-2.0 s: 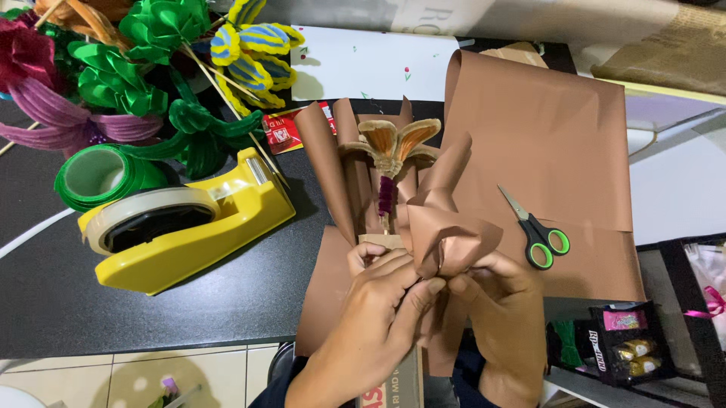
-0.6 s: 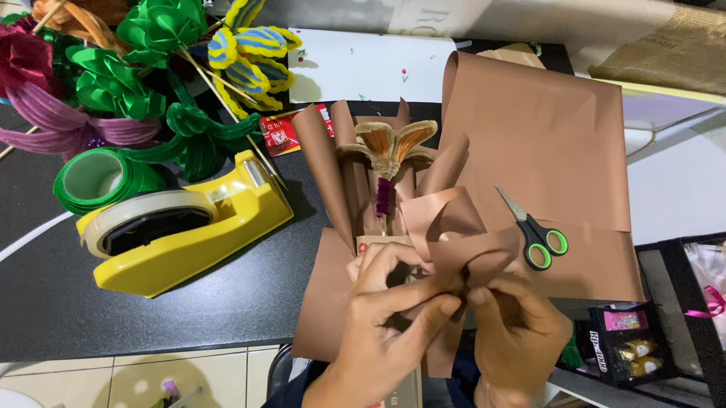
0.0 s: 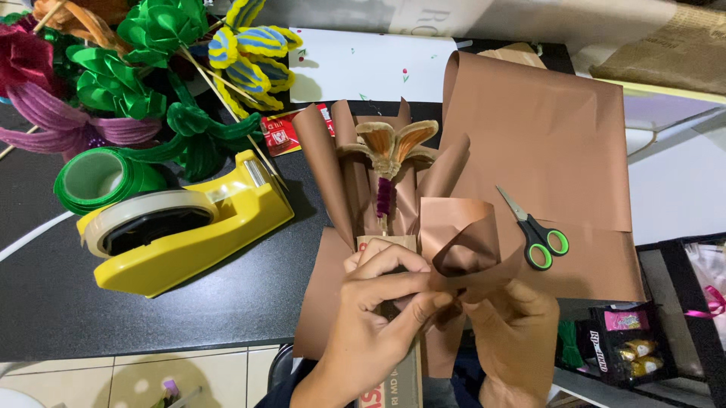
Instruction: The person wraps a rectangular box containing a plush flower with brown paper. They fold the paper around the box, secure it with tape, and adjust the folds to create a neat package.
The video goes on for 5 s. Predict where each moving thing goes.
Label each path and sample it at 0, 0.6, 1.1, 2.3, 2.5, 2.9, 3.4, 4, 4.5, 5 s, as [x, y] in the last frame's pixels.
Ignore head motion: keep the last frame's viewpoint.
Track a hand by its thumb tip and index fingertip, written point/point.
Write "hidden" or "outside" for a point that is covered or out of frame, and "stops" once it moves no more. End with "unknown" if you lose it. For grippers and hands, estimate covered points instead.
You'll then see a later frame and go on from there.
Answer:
orange plush flower bouquet with cardboard box and brown wrapping: [383, 227] [383, 227] [383, 227] [381, 230] [381, 230] [386, 211] [358, 203] [350, 209] [335, 216] [330, 220]
small pleated brown paper piece: [458, 258] [458, 266] [451, 253] [476, 235] [454, 235] [453, 250] [430, 265] [418, 286] [413, 291] [411, 308]
left hand: [447, 291]/[449, 299] [448, 293]/[449, 295] [433, 281]/[377, 290] [405, 267]/[332, 235] [402, 264]/[338, 235] [394, 259]/[334, 229] [413, 328]/[321, 234] [420, 324]/[341, 250] [420, 323]/[357, 259] [419, 321]/[372, 273]
right hand: [468, 294]/[466, 293] [469, 304]/[467, 307] [455, 285]/[452, 280] [490, 247]/[477, 211] [467, 245]/[460, 223] [456, 256]/[439, 224] [438, 278]/[430, 283] [435, 291]/[433, 309] [427, 291]/[430, 308] [424, 290]/[430, 291]

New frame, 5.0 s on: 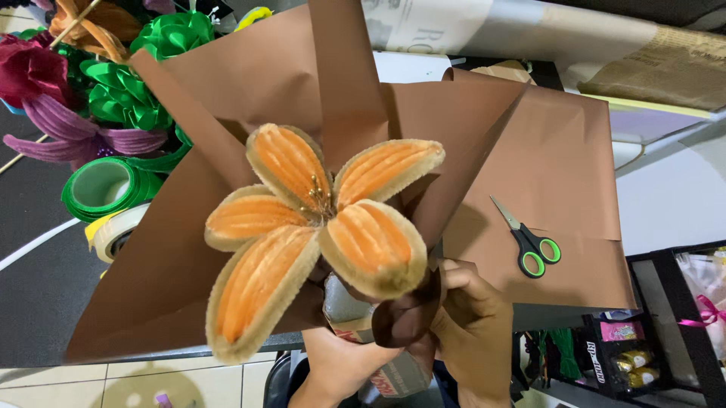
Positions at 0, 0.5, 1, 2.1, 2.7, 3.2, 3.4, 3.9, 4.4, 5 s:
orange plush flower bouquet with cardboard box and brown wrapping: [331, 227] [332, 224] [320, 232] [297, 243] [270, 251] [255, 262] [249, 254] [275, 235] [255, 319] [255, 306]
small pleated brown paper piece: [408, 312] [411, 300] [413, 312] [384, 287] [356, 289] [325, 299] [321, 295] [348, 248] [339, 292] [331, 281]
left hand: [416, 324]/[371, 278] [411, 315]/[363, 262] [412, 312]/[366, 261] [394, 304]/[339, 264] [376, 306]/[340, 284] [355, 323]/[320, 290] [363, 330]/[347, 292] unknown
right hand: [421, 293]/[427, 295] [431, 293]/[428, 296] [424, 307]/[420, 308] [385, 336]/[403, 303] [375, 332]/[377, 288] [367, 340]/[358, 309] [371, 331]/[357, 300] [409, 268]/[389, 219] [350, 313]/[340, 264] [346, 297]/[323, 295]

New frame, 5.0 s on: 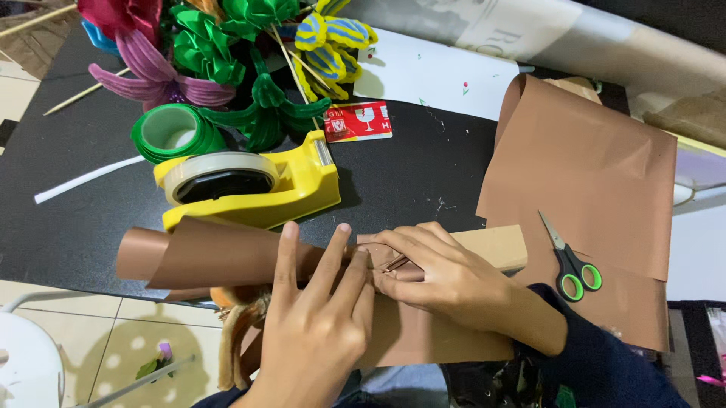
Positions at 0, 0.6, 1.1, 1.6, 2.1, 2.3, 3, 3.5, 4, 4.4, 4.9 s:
strip of clear tape: hidden hidden hidden hidden hidden [323, 149] hidden hidden [372, 278] [367, 280] hidden
left hand: [361, 283]/[365, 271] [358, 282]/[358, 287] [357, 287]/[357, 294] [356, 287]/[360, 279] [355, 283]/[355, 290] [356, 281]/[357, 282] [357, 279]/[357, 284] [353, 282]/[351, 294] [356, 287]/[352, 301] [355, 290]/[355, 287] [346, 289]/[349, 295]
right hand: [393, 282]/[372, 275] [389, 294]/[379, 284] [381, 174]/[372, 167] [290, 166]/[301, 160] [291, 156]/[323, 156] [315, 150]/[337, 156] [363, 155]/[376, 158] [413, 291]/[401, 314] [382, 285]/[380, 307] [376, 287]/[380, 310] [367, 276]/[401, 314]

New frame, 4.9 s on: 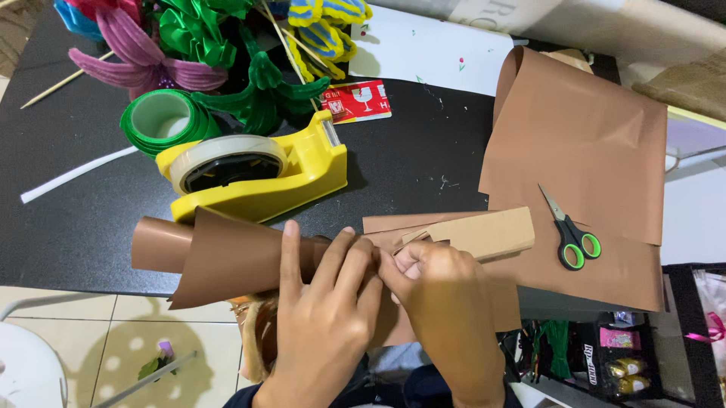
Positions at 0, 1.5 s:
orange plush flower bouquet with cardboard box and brown wrapping: [318, 258] [321, 242]
left hand: [366, 267]/[368, 274] [371, 258]/[368, 259]
right hand: [380, 255]/[417, 290] [394, 271]/[396, 260]

